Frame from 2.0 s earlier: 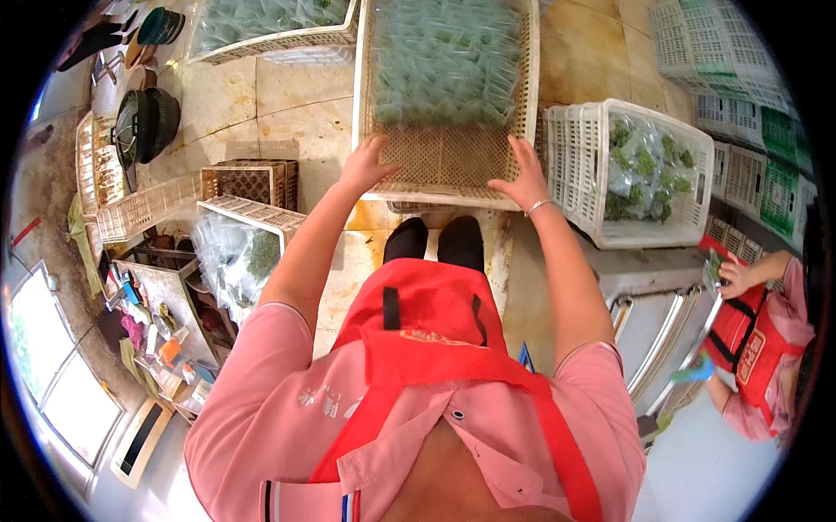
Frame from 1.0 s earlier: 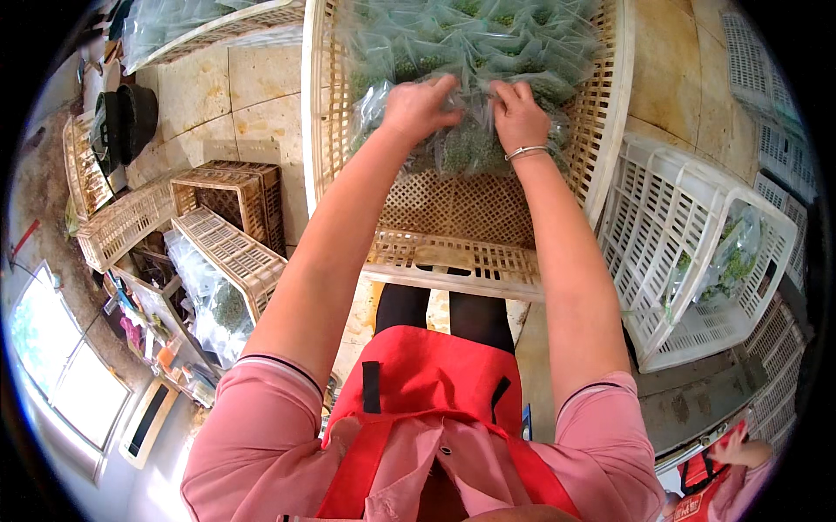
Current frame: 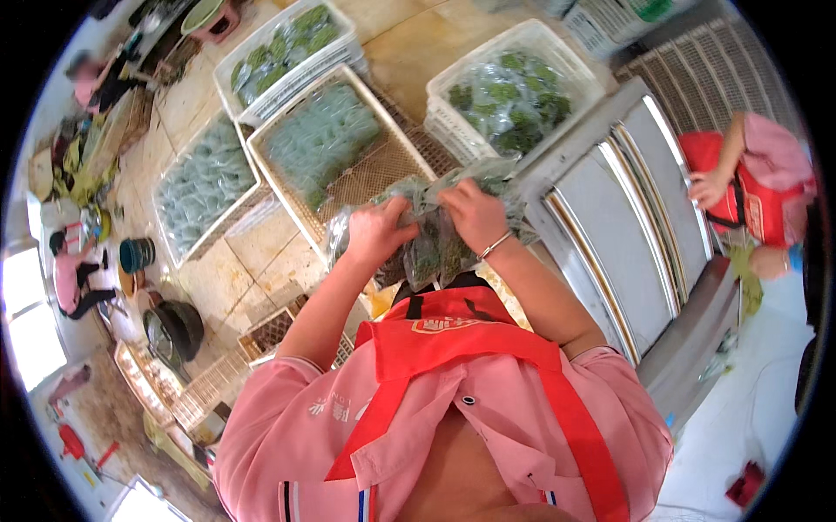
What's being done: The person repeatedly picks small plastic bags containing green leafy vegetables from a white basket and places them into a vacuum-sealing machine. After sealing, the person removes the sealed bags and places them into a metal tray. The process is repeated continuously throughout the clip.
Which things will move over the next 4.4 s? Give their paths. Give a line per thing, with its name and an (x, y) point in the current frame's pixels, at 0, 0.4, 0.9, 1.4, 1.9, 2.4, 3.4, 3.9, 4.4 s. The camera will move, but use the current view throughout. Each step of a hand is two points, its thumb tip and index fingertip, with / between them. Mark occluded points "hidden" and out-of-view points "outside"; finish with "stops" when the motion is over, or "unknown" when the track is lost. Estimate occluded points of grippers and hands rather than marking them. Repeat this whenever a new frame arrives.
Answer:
bunch of clear bags of greens: (426, 235) (558, 236) (640, 231) (660, 239) (651, 234) stops
small clear bag of greens: hidden hidden hidden (671, 285) (660, 304) (633, 310) (634, 320) (637, 337) (640, 338)
small clear bag of greens: hidden hidden hidden hidden (673, 275) (673, 275) (673, 275) (673, 273) (642, 306)
left hand: (415, 228)/(403, 210) (581, 232)/(583, 209) (667, 233)/(677, 215) (679, 238)/(693, 229) (656, 299)/(643, 304) (635, 307)/(629, 310) (623, 320)/(619, 309) (668, 284)/(662, 269) (641, 308)/(639, 304)
right hand: (451, 207)/(445, 199) (610, 232)/(612, 225) (680, 246)/(684, 237) (692, 291)/(698, 283) (664, 318)/(665, 315) (641, 325)/(635, 325) (628, 350)/(632, 345) (638, 357)/(639, 350) (646, 317)/(634, 318)

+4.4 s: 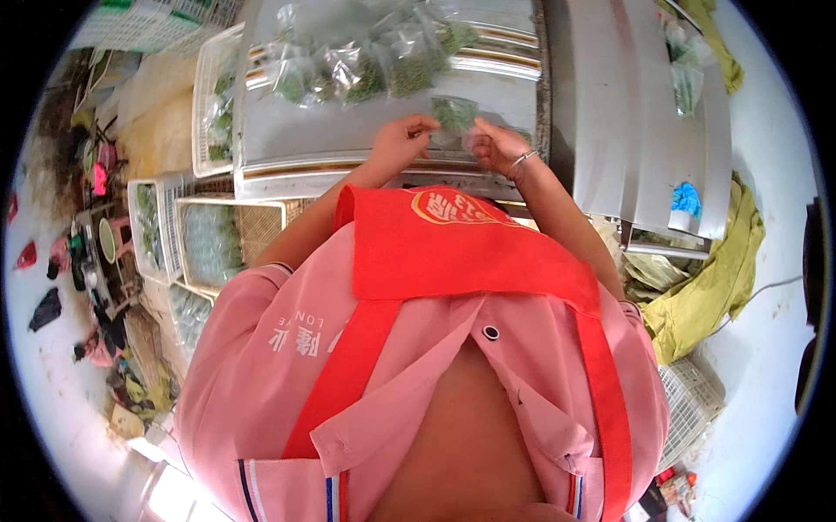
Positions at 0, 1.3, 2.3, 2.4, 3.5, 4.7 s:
small clear bag of greens: hidden hidden (416, 106) (409, 111) (386, 104) (389, 128)
left hand: (429, 130)/(433, 125) (416, 138)/(410, 137) (386, 109)/(390, 108) (385, 119)/(391, 120) (370, 114)/(363, 110) (331, 98)/(345, 112)
right hand: (479, 119)/(469, 134) (470, 149)/(474, 145) (438, 101)/(435, 115) (438, 102)/(436, 115) (419, 119)/(426, 119) (399, 93)/(398, 93)

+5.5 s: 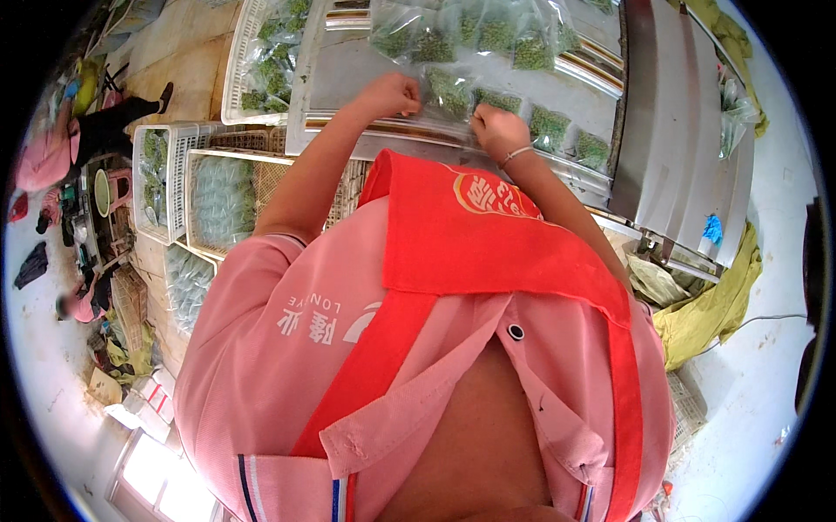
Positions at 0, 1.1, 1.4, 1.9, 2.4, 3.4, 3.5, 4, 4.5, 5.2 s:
small clear bag of greens: (392, 39) (398, 42) (390, 81) (386, 72) (385, 88) stops
small clear bag of greens: hidden hidden hidden (429, 44) (429, 44) (427, 74) (423, 72) (378, 71) (351, 86) (344, 92)
left hand: (415, 108)/(413, 107) (385, 63)/(386, 78) (357, 78)/(359, 91) (360, 92)/(359, 93) (361, 104)/(354, 105) (410, 77)/(414, 82) (403, 71)/(407, 75) (349, 91)/(349, 89) (327, 103)/(323, 102) (320, 107)/(320, 99)
right hand: (473, 121)/(480, 119) (418, 40)/(417, 44) (413, 91)/(412, 90) (415, 97)/(419, 98) (408, 110)/(416, 112) (452, 83)/(454, 92) (456, 73)/(456, 86) (408, 99)/(409, 101) (381, 118)/(383, 107) (393, 114)/(395, 112)

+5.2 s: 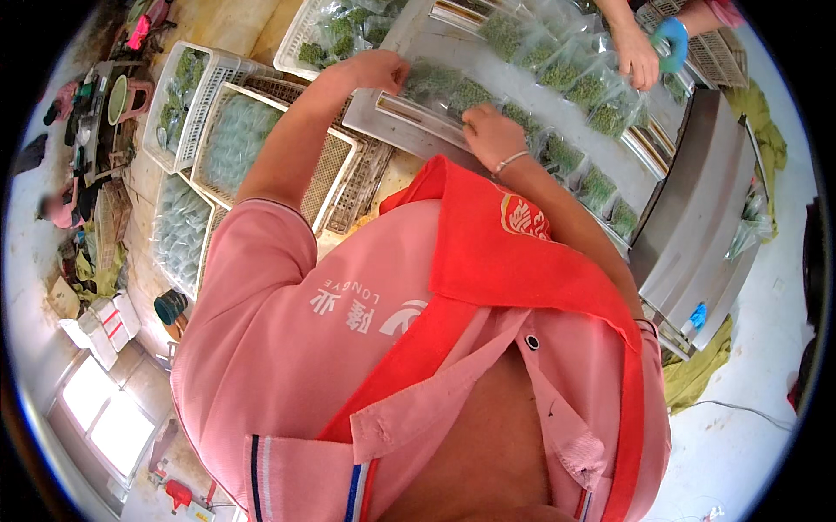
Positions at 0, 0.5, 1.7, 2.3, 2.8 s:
small clear bag of greens: (607, 117) (607, 117) (620, 158) (617, 165) (621, 172)
left hand: (393, 89)/(394, 81) (428, 71)/(426, 60) (617, 133)/(611, 127) (615, 143)/(607, 137) (608, 185)/(626, 160)
right hand: (469, 126)/(470, 124) (637, 169)/(633, 166) (633, 157)/(633, 159) (630, 163)/(631, 166) (650, 162)/(652, 156)

